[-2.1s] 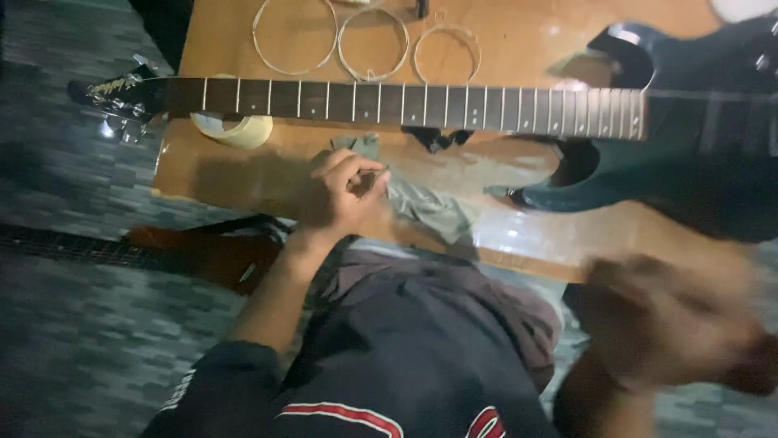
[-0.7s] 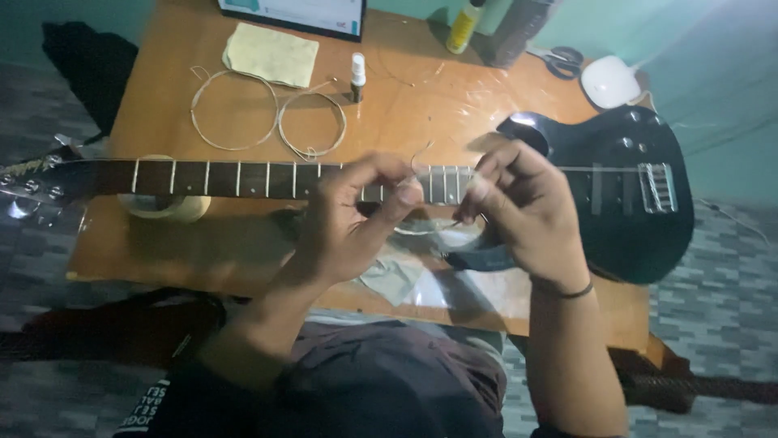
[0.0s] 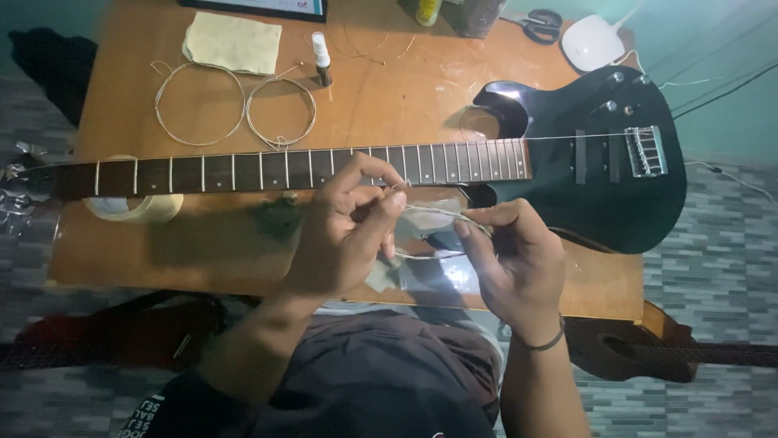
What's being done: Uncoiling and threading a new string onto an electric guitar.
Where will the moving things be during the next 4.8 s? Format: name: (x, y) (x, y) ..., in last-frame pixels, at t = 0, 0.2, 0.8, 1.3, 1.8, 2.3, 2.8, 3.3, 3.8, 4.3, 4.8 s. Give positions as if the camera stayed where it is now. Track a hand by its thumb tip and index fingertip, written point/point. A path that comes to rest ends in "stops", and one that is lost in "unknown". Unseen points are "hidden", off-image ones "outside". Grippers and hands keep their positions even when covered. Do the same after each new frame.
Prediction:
coiled metal guitar string: (435, 229) (424, 239) (419, 274) (406, 265) (426, 245) (431, 242) (420, 240) (420, 242) (416, 238) (426, 242) (413, 243)
left hand: (399, 196)/(403, 185) (395, 213)/(407, 208) (413, 287)/(417, 277) (419, 274)/(438, 275) (414, 234)/(427, 228) (408, 235)/(416, 229) (408, 216)/(413, 217) (410, 208)/(413, 225) (405, 204)/(401, 216) (416, 230)/(411, 234) (404, 211)/(398, 213)
right hand: (459, 224)/(466, 216) (456, 220)/(462, 211) (449, 249)/(437, 222) (447, 246)/(436, 210) (437, 224)/(435, 218) (454, 214)/(449, 216) (430, 233)/(426, 218) (426, 221)/(414, 227) (421, 219)/(416, 228) (443, 203)/(450, 201) (420, 236)/(415, 211)

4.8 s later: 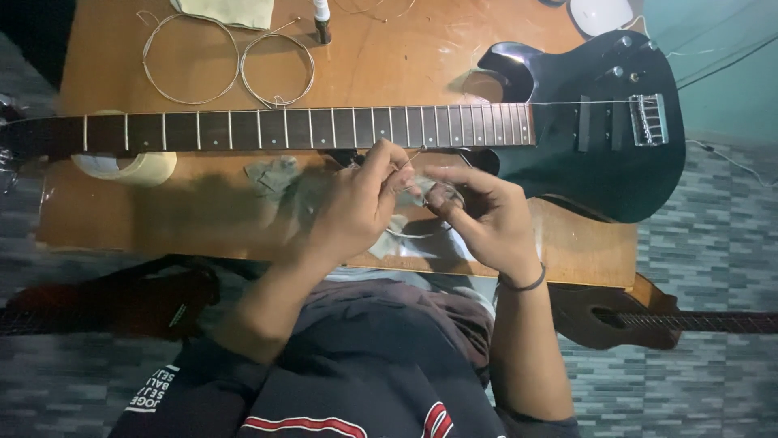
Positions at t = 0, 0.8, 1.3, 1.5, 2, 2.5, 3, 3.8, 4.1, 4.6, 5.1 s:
coiled metal guitar string: (418, 207) (428, 206) (429, 213) (424, 206) (409, 210) (412, 220) (417, 210) (435, 199) (442, 194) (439, 206) (448, 209)
left hand: (411, 173)/(404, 175) (429, 201)/(422, 198) (438, 206)/(420, 204) (423, 198)/(418, 196) (401, 195)/(394, 185) (405, 204)/(393, 193) (401, 184)/(373, 195) (416, 181)/(389, 192) (365, 161)/(348, 167) (408, 182)/(392, 177) (397, 209)/(410, 183)
right hand: (425, 199)/(421, 173) (445, 173)/(448, 163) (434, 181)/(421, 205) (430, 189)/(413, 200) (434, 203)/(431, 192) (421, 203)/(425, 198) (463, 174)/(463, 163) (476, 178)/(458, 174) (650, 174)/(586, 166) (470, 196)/(453, 199) (465, 202)/(454, 201)

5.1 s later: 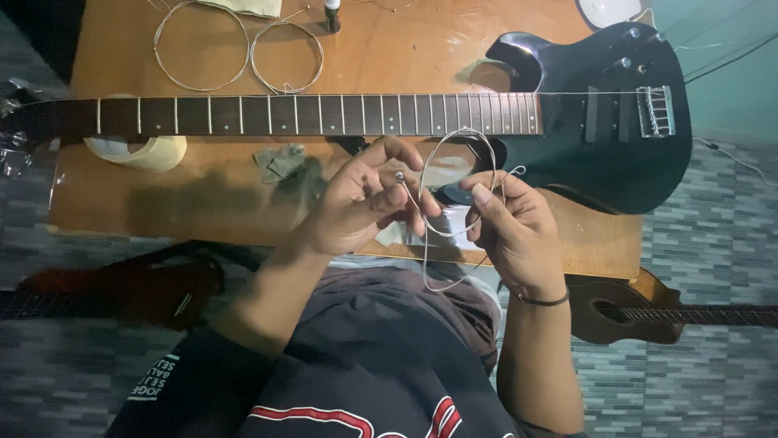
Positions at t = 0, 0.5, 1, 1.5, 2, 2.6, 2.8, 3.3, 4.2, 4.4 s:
coiled metal guitar string: (458, 195) (447, 197) (453, 186) (432, 144) (461, 169) (442, 180) (444, 181) (461, 160) (431, 174) (445, 175)
left hand: (409, 193)/(421, 168) (423, 187)/(416, 175) (420, 178)/(420, 185) (397, 149)/(393, 147) (429, 176)/(422, 174) (450, 229)/(439, 224) (450, 225)/(437, 224) (450, 198)/(441, 202) (410, 167)/(407, 176) (415, 175)/(412, 181)
right hand: (475, 189)/(463, 188) (470, 194)/(460, 180) (485, 191)/(473, 179) (484, 220)/(498, 253) (438, 211)/(447, 224) (511, 182)/(496, 179) (514, 186)/(505, 182) (480, 198)/(481, 209) (457, 212)/(492, 165) (462, 227)/(460, 180)

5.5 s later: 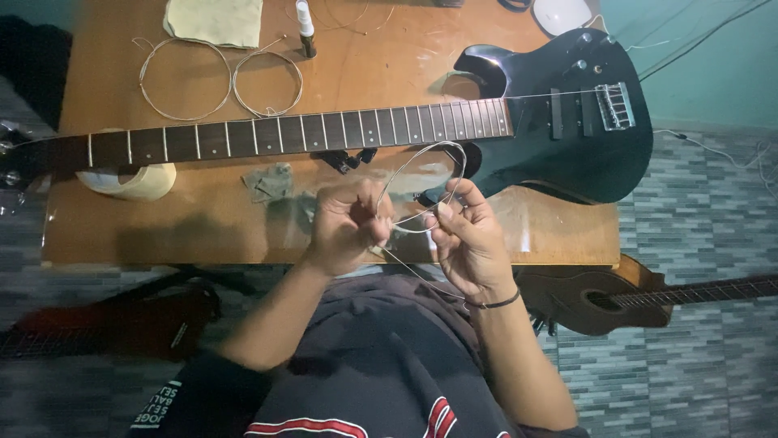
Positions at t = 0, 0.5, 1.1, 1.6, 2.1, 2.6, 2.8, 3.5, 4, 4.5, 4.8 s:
coiled metal guitar string: (422, 195) (421, 195) (416, 159) (445, 164) (414, 157) (434, 165) (439, 164) (424, 171) (443, 163) (454, 173) (430, 168)
left hand: (395, 240)/(387, 226) (406, 178)/(386, 210) (384, 177)/(386, 190) (421, 206)/(427, 213) (391, 183)/(397, 191) (403, 192)/(399, 202) (416, 204)/(417, 214) (389, 183)/(397, 199) (388, 182)/(382, 205) (402, 191)/(409, 211) (369, 174)/(380, 198)
right hand: (441, 210)/(447, 184) (410, 231)/(422, 224) (458, 213)/(460, 215) (480, 188)/(483, 200) (462, 199)/(478, 175) (503, 189)/(495, 183) (474, 180)/(470, 176) (485, 206)/(479, 185) (529, 210)/(511, 212) (490, 200)/(497, 167) (532, 205)/(509, 208)

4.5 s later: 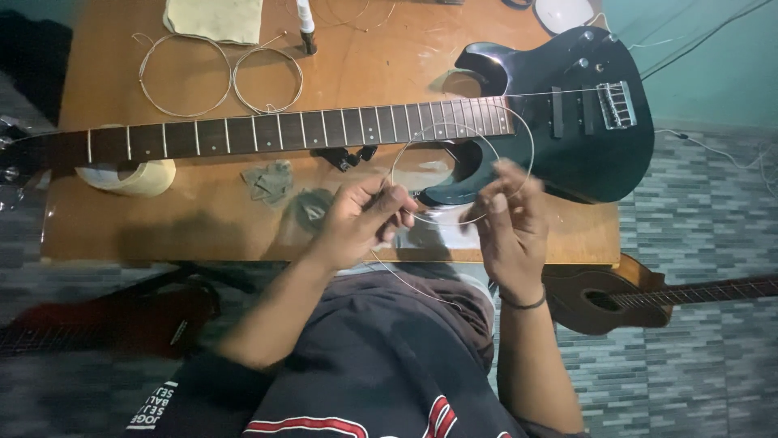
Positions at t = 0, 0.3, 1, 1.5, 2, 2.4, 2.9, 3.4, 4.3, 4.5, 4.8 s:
coiled metal guitar string: (456, 170) (432, 164) (475, 194) (498, 268) (471, 245) (387, 204) (493, 228) (529, 347) (503, 307) (510, 327) (505, 329)
left hand: (404, 188)/(411, 208) (371, 171)/(382, 195) (397, 212)/(394, 241) (424, 222)/(444, 233) (379, 193)/(419, 188) (211, 129)/(278, 123) (401, 186)/(424, 196) (527, 239)/(508, 264) (505, 270)/(499, 267) (521, 273)/(507, 282) (513, 323)/(505, 328)
right hand: (492, 197)/(500, 164) (535, 203)/(511, 205) (548, 212)/(544, 205) (642, 281)/(608, 222) (390, 288)/(382, 263) (487, 261)/(485, 265) (697, 358)/(657, 373) outside (490, 345)/(526, 321) (488, 318)/(522, 311) (483, 322)/(513, 313)

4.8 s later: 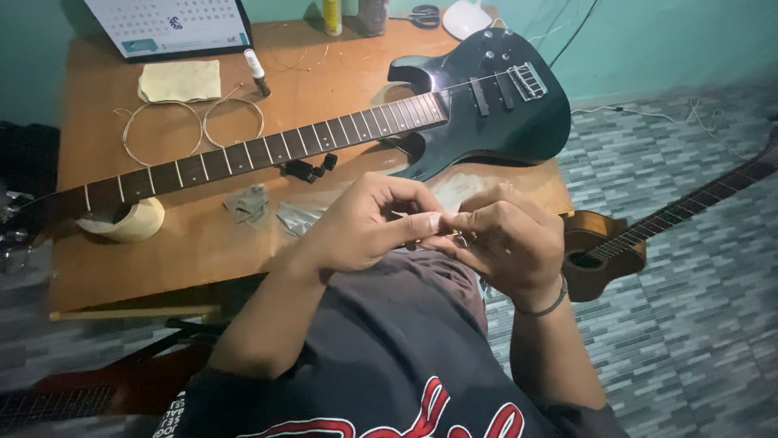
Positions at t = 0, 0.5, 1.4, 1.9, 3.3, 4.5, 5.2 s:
coiled metal guitar string: (445, 231) (445, 222) (446, 206) (436, 204) (417, 197) (428, 183) (486, 105)
left hand: (444, 217)/(445, 231) (435, 209)/(442, 234) (441, 230)/(448, 223) (444, 221)/(438, 213) (415, 210)/(409, 199) (424, 189)/(421, 196) (487, 107)/(483, 110)
right hand: (429, 234)/(448, 218) (447, 225)/(443, 205) (444, 201)/(447, 194) (440, 204)/(441, 205) (425, 197)/(418, 194) (437, 189)/(438, 180) (485, 116)/(495, 111)

